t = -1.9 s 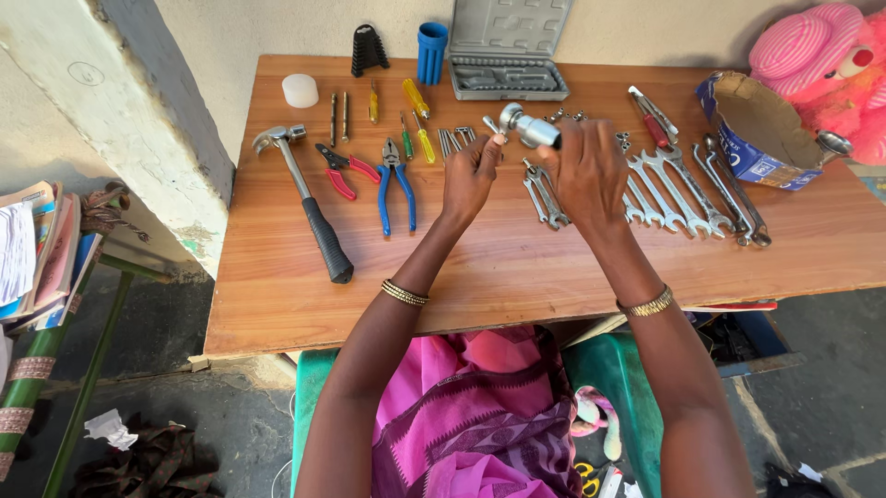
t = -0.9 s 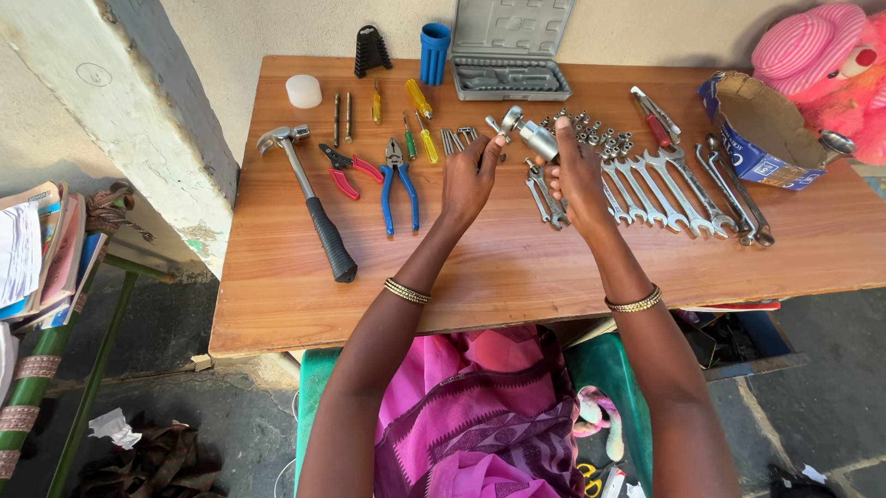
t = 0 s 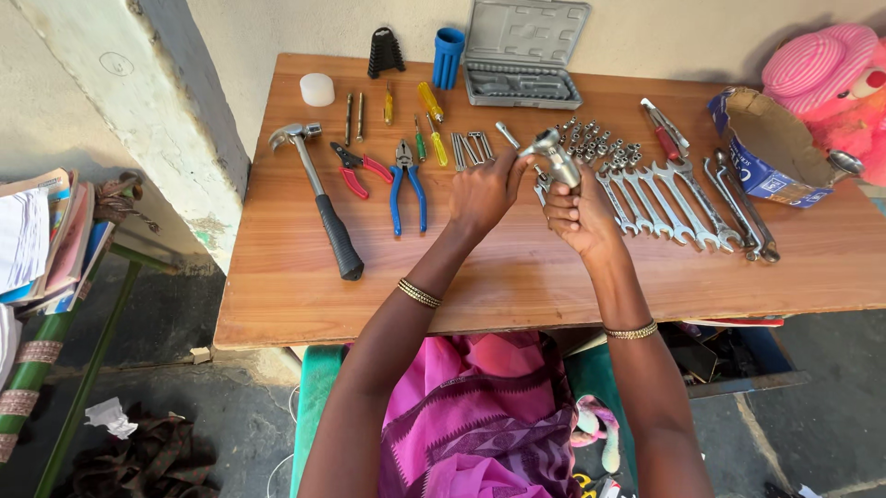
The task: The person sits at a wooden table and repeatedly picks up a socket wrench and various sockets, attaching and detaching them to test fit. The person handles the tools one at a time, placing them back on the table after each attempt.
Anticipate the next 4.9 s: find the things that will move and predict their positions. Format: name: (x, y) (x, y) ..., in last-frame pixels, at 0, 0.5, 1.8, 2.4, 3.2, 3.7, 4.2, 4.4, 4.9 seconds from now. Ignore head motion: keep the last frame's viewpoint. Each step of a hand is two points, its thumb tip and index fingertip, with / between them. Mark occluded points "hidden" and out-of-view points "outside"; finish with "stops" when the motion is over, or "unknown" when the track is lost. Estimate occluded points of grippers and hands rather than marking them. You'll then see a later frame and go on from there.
chrome ratchet wrench: (526, 152) (480, 114) (533, 159) (533, 161) (534, 171) (537, 171) (530, 156) (530, 155) (523, 154)
large chrome socket: (565, 167) (580, 220) (585, 192) (577, 178) (584, 178) (582, 177) (573, 162) (571, 168) (559, 166)
left hand: (530, 159)/(511, 163) (482, 128)/(474, 130) (534, 160)/(522, 178) (541, 165)/(530, 175) (546, 174)/(529, 178) (546, 176)/(529, 178) (534, 162)/(526, 169) (533, 162)/(525, 156) (523, 159)/(516, 156)
right hand: (578, 156)/(570, 192) (592, 204)/(594, 243) (610, 178)/(580, 204) (605, 164)/(578, 205) (613, 170)/(578, 193) (609, 174)/(576, 179) (576, 178)/(586, 155) (569, 177)/(590, 160) (573, 178)/(576, 169)

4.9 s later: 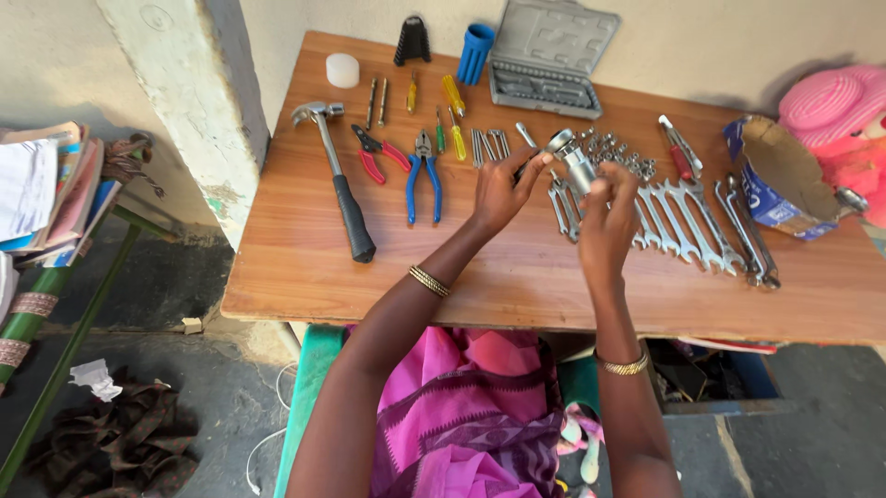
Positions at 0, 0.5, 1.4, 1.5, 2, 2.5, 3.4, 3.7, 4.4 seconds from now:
chrome ratchet wrench: (545, 155) (544, 150) (514, 137) (511, 140) (512, 142) (513, 143) (553, 163) (544, 165) (538, 171)
large chrome socket: (581, 170) (583, 159) (531, 130) (524, 126) (524, 124) (527, 126) (589, 179) (582, 180) (576, 183)
left hand: (546, 160)/(538, 157) (543, 154)/(536, 156) (512, 128)/(521, 155) (506, 125)/(516, 154) (506, 123)/(518, 153) (509, 125)/(520, 154) (552, 167)/(545, 165) (550, 169)/(547, 164) (536, 196)/(538, 182)
right hand: (595, 183)/(597, 175) (607, 159)/(593, 170) (595, 179)/(604, 164) (588, 177)/(596, 164) (560, 180)/(566, 170) (551, 187)/(556, 177) (575, 188)/(603, 174) (572, 192)/(600, 177) (569, 195)/(595, 181)

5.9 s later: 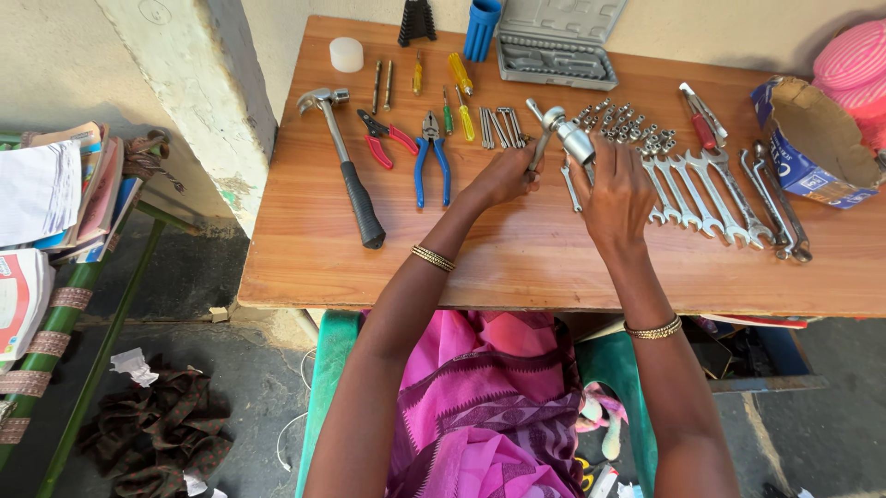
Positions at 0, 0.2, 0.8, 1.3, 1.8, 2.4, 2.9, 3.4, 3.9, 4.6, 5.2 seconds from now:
large chrome socket: (577, 144) (576, 143) (572, 167) (588, 141) (583, 143) (587, 149) (580, 163) (579, 155) (579, 153) (585, 153) (594, 159)
right hand: (571, 158)/(595, 138) (567, 155)/(596, 147) (585, 172)/(572, 183) (575, 154)/(600, 131) (588, 156)/(595, 130) (580, 157)/(599, 144) (609, 159)/(568, 186) (571, 170)/(598, 154) (599, 151)/(575, 177) (577, 168)/(606, 152) (616, 150)/(596, 185)

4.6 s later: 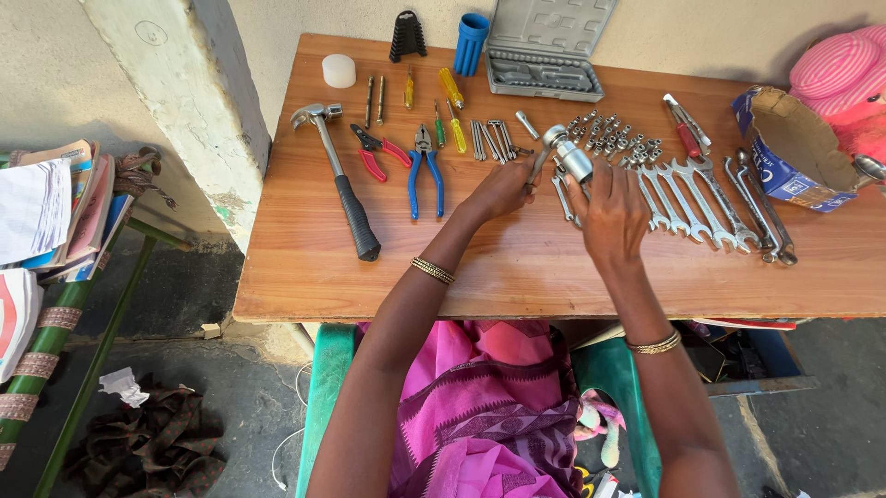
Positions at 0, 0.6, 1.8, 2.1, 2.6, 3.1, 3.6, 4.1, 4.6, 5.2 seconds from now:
chrome ratchet wrench: (541, 158) (547, 160) (537, 153) (538, 155) (540, 158) (572, 176) (587, 198) (590, 208) stops
large chrome socket: (576, 163) (585, 169) (542, 238) (562, 240) (564, 239) (620, 237) stops
left hand: (530, 195)/(535, 175) (531, 194)/(537, 173) (529, 193)/(531, 175) (531, 193)/(532, 176) (532, 192)/(533, 179) (542, 183)/(560, 163) (553, 203)/(572, 186) (550, 212)/(575, 192) stops
right hand: (569, 178)/(596, 162) (605, 159)/(588, 194) (548, 240)/(542, 223) (542, 240)/(561, 240) (555, 245)/(581, 237) (633, 249)/(615, 234) (634, 249)/(624, 232) (629, 249)/(623, 234) (615, 249)/(636, 238) (615, 243)/(628, 233)

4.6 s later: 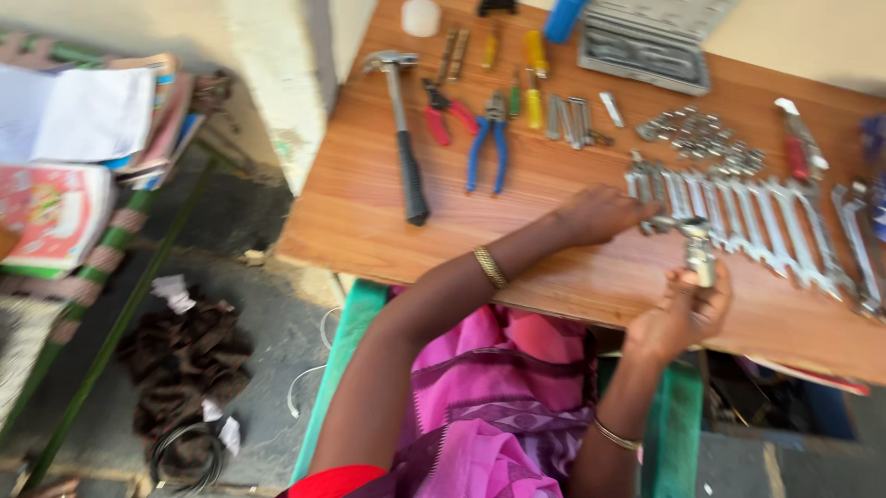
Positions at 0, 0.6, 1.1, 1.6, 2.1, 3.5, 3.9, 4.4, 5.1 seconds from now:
chrome ratchet wrench: (664, 221) (665, 218) (668, 217) (665, 213) (668, 204) (672, 199) (672, 202) (671, 202) (666, 195)
left hand: (626, 218)/(658, 204) (620, 217)/(658, 202) (620, 217)/(658, 198) (623, 208)/(660, 192) (623, 204)/(664, 182) (626, 204)/(661, 182) (624, 205)/(661, 183) (624, 205)/(660, 183) (620, 199)/(663, 171)
right hand: (689, 272)/(717, 264) (693, 266)/(711, 258) (695, 267)/(705, 257) (716, 260)/(687, 251) (717, 253)/(680, 248) (691, 240)/(725, 236) (677, 241)/(726, 235) (676, 241)/(724, 236) (713, 232)/(675, 231)

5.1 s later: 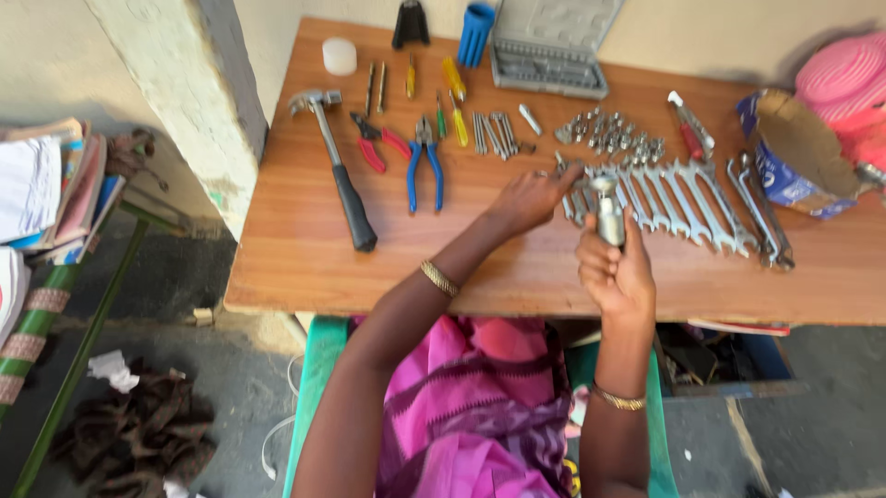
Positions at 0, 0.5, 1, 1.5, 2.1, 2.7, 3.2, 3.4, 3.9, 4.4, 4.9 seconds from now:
chrome ratchet wrench: (583, 180) (588, 180) (587, 183) (590, 175) (589, 184) (590, 186) (584, 185) (581, 184) (577, 180) (570, 172) (558, 168)
large chrome socket: (611, 224) (624, 218) (618, 228) (610, 219) (619, 226) (622, 231) (609, 238) (601, 239) (604, 227) (614, 215) (596, 215)
left hand: (545, 189)/(577, 159) (557, 197)/(582, 168) (555, 187)/(582, 161) (559, 187)/(583, 159) (557, 185)/(582, 165) (561, 190)/(583, 171) (562, 189)/(581, 174) (560, 186)/(579, 171) (554, 185)/(574, 168) (557, 181)/(571, 162) (538, 184)/(557, 150)
right hand: (625, 205)/(594, 210) (603, 209)/(635, 199) (633, 205)/(606, 227) (638, 217)/(617, 210) (634, 234)/(635, 219) (613, 226)/(633, 215) (621, 226)/(580, 230) (625, 222)/(600, 218) (620, 214)/(613, 209) (605, 206)/(629, 196) (620, 205)/(580, 211)

